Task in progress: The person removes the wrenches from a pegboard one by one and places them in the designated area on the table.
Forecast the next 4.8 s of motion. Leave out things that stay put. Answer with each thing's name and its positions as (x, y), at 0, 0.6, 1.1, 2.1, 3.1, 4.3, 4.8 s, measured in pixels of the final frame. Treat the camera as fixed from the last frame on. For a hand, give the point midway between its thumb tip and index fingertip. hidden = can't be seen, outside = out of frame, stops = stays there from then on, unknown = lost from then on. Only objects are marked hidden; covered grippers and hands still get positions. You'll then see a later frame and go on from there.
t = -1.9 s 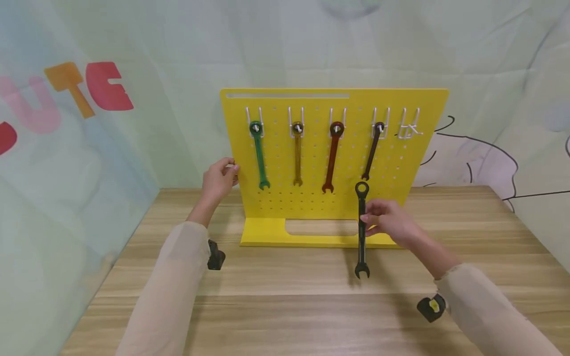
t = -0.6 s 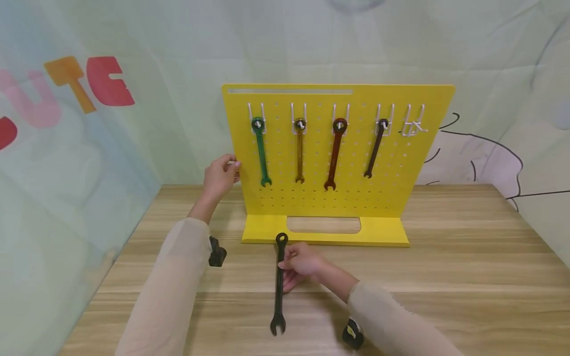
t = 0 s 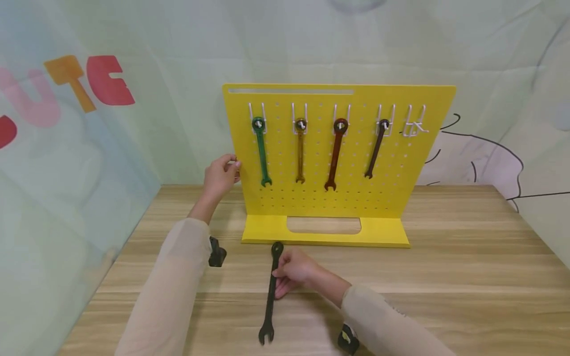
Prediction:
right hand: (264, 272) (273, 264) (292, 247) (335, 195) (368, 155) stops

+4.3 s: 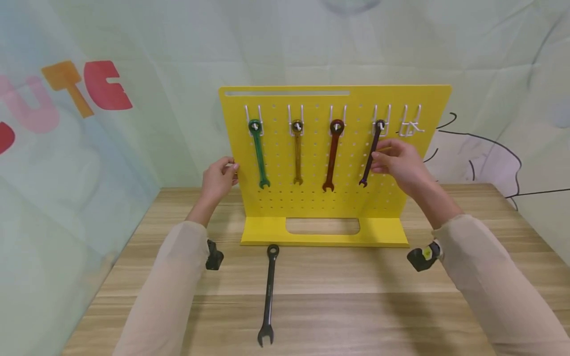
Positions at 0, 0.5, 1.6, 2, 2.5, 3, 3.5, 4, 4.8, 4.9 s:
small purple wrench: (371, 154) (372, 157) (377, 162) (378, 163) (379, 164) (372, 178) (357, 200) (338, 227) (310, 262) (308, 264)
right hand: (362, 152) (361, 153) (364, 157) (365, 158) (367, 160) (358, 175) (345, 196) (326, 221) (298, 253) (295, 255)

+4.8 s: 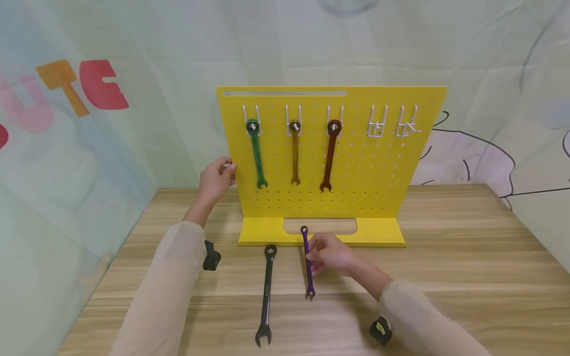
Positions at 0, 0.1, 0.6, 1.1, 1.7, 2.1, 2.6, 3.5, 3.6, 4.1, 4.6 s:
small purple wrench: (308, 262) (305, 264) (294, 275) (290, 279) stops
right hand: (296, 253) (293, 255) (283, 267) (278, 270) (279, 270) (281, 267) (288, 250) (310, 205) (313, 200) (324, 179) (326, 163)

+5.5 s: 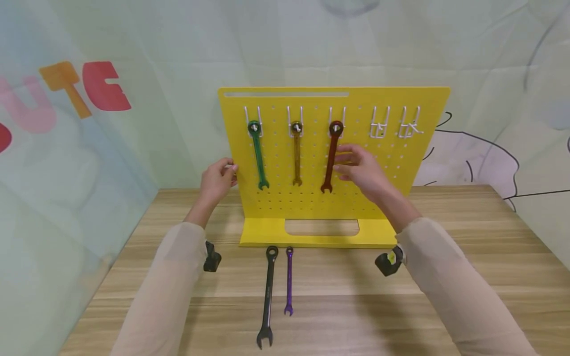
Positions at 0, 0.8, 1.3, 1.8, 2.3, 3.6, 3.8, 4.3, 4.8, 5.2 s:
red wrench: (331, 157) (333, 163) (335, 165) (336, 166) (338, 168) (341, 171) (341, 171) (341, 177) (336, 202) (329, 240)
right hand: (324, 159) (323, 160) (322, 167) (323, 165) (324, 164) (326, 168) (327, 168) (326, 174) (321, 199) (316, 234)

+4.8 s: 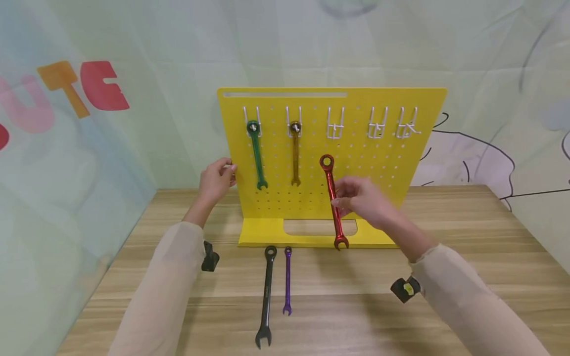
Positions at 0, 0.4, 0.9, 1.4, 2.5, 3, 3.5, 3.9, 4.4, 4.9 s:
red wrench: (334, 202) (327, 240) (316, 274) (309, 291) stops
right hand: (320, 199) (314, 234) (302, 264) (294, 280) (299, 275) (300, 258) (298, 228) (299, 206) (294, 184) (292, 167)

